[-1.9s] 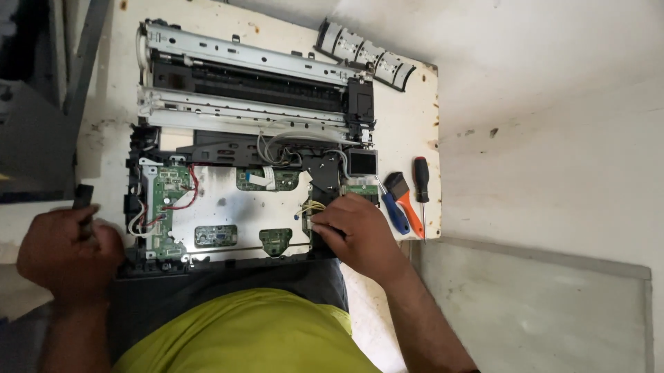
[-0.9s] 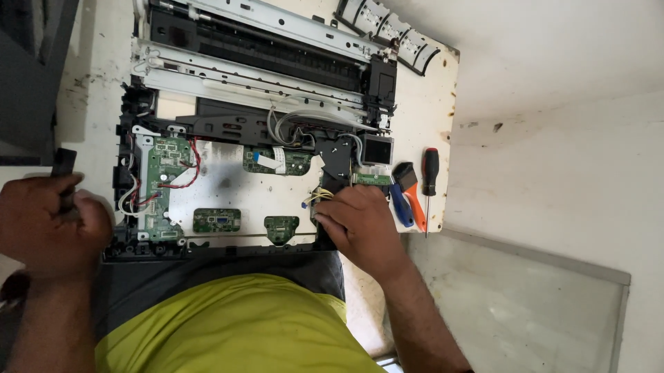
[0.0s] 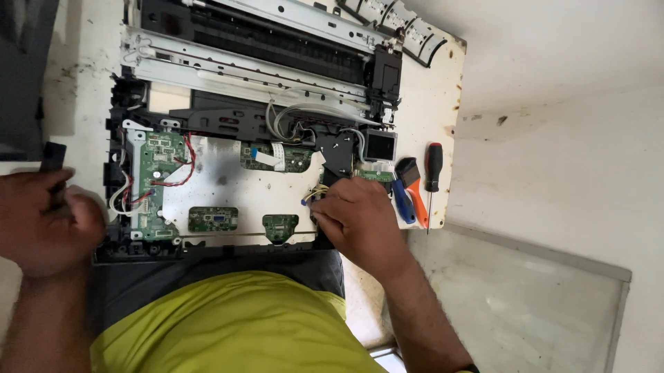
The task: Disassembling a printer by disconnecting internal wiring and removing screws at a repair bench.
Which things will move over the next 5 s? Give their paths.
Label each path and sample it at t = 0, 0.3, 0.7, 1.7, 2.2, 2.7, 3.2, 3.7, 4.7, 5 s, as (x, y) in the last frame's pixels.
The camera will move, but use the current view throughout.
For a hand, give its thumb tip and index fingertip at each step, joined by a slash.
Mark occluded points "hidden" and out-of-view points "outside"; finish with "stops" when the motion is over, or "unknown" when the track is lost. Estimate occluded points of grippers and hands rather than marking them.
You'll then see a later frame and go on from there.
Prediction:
yellow wire bundle with blue connectors: (317, 192) (314, 193) (327, 195) (336, 199) (337, 197) (344, 191) (325, 184) (316, 191) stops
right hand: (314, 210)/(313, 209) (314, 208)/(319, 215) (338, 207)/(340, 200) (340, 203)/(343, 198) (338, 202)/(342, 200) (348, 196)/(340, 178) (333, 190)/(331, 186) (322, 192)/(319, 188) (319, 197)/(319, 185) (323, 195)/(323, 195)

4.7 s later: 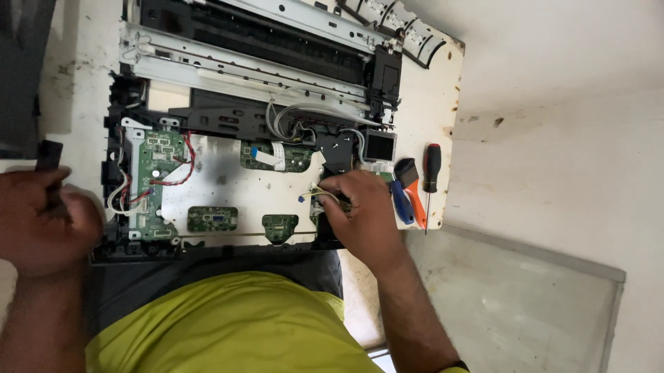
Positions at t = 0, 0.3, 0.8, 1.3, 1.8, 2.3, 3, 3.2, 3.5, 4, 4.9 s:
flat black plastic strip: (48, 163) (44, 167) (46, 161) (41, 182) stops
yellow wire bundle with blue connectors: (319, 192) (317, 191) (323, 190) (357, 200) (344, 200) (347, 199) (325, 193) (321, 192) (319, 191) stops
left hand: (66, 192)/(67, 171) (64, 191)/(63, 171) (67, 191)/(59, 170) (317, 218)/(321, 186) (323, 213)/(313, 202) (328, 208)/(331, 211) (307, 177)/(310, 171) (301, 196)/(311, 182) (299, 180)/(295, 184) (300, 182)/(302, 181) (296, 181)/(299, 181)
right hand: (320, 197)/(320, 186) (324, 195)/(324, 195) (331, 190)/(327, 195) (367, 211)/(370, 199) (353, 215)/(352, 208) (357, 217)/(351, 213) (334, 201)/(334, 198) (328, 200)/(330, 196) (319, 198)/(320, 196) stops

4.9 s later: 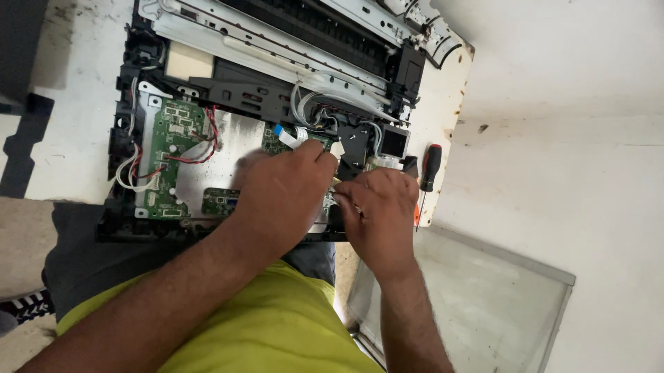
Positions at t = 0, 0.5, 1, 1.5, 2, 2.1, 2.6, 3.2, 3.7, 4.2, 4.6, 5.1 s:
yellow wire bundle with blue connectors: (337, 183) (338, 183) (337, 184) (337, 184) (349, 190) (353, 194) (348, 194) (343, 190) (336, 186) hidden hidden hidden
left hand: (315, 174)/(318, 175) (317, 177)/(318, 176) (314, 180)/(318, 179) (319, 176)/(318, 173) (326, 186)/(323, 181) (333, 192)/(329, 184) (338, 207)/(344, 178) (328, 194)/(334, 168) (327, 193)/(325, 178) (324, 190)/(327, 173) (322, 190)/(326, 168) (329, 217)/(338, 189)
right hand: (336, 194)/(337, 191) (340, 197)/(341, 191) (337, 196)/(339, 192) (335, 192)/(338, 193) (355, 193)/(356, 175) (349, 197)/(351, 178) (345, 212)/(348, 203) (343, 199)/(346, 196) (337, 198)/(339, 192) stops

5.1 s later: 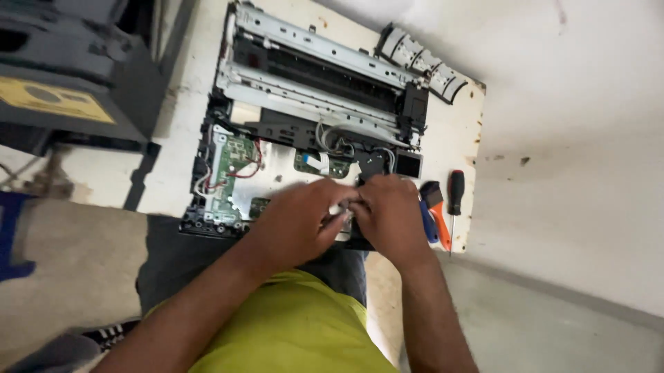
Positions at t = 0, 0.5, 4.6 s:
black and red screwdriver: (455, 196) (455, 196) (474, 186)
blue-handled screwdriver: (428, 223) (428, 223) (455, 195)
orange-handled brush: (437, 210) (437, 210) (460, 184)
left hand: (342, 213)/(349, 191) (162, 236)/(160, 199) (157, 121)/(152, 104)
right hand: (354, 209)/(355, 199) (426, 222)/(440, 201) (437, 190)/(464, 178)

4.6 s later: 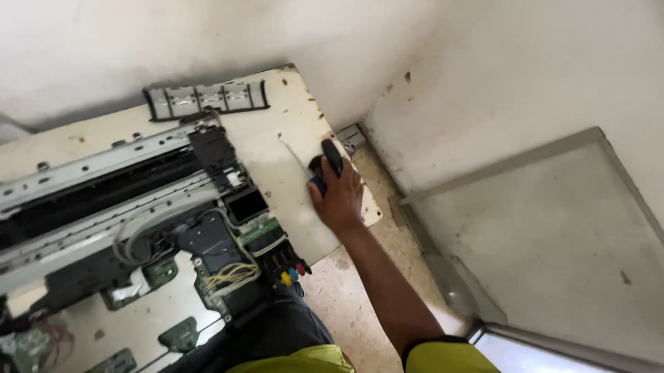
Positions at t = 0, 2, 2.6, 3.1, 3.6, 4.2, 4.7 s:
black and red screwdriver: (333, 159) (324, 151) (328, 148) (375, 165) (382, 195) (327, 248) (308, 243)
blue-handled screwdriver: (317, 182) (263, 209) stops
right hand: (307, 185)/(322, 157) (300, 197)/(308, 182) (341, 172)/(342, 168) (368, 183)/(343, 179) (382, 208)/(352, 203) (308, 274)/(307, 230) (275, 251)/(355, 184)

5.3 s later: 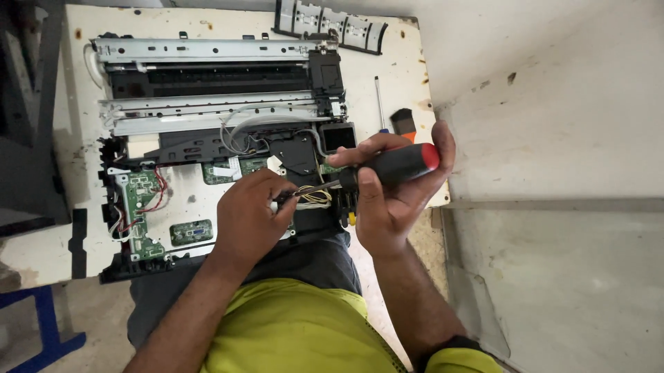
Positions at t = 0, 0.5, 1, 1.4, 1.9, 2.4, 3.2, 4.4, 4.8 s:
black and red screwdriver: (389, 167) (354, 177) (356, 130) (348, 135) (344, 133) (349, 134) (362, 111) (349, 129) (341, 136)
left hand: (293, 197)/(293, 193) (296, 194)/(293, 188) (279, 172)/(277, 164) (276, 169)/(276, 160) (276, 170)/(274, 160) (278, 170)/(274, 162) (285, 167)/(274, 161) (272, 167)/(273, 171) (274, 166)/(276, 168)
right hand: (368, 168)/(433, 131) (330, 185)/(381, 139) (326, 145)/(378, 92) (318, 150)/(364, 100) (314, 150)/(360, 99) (318, 149)/(365, 100) (337, 123)/(386, 77) (321, 145)/(366, 97) (311, 151)/(354, 103)

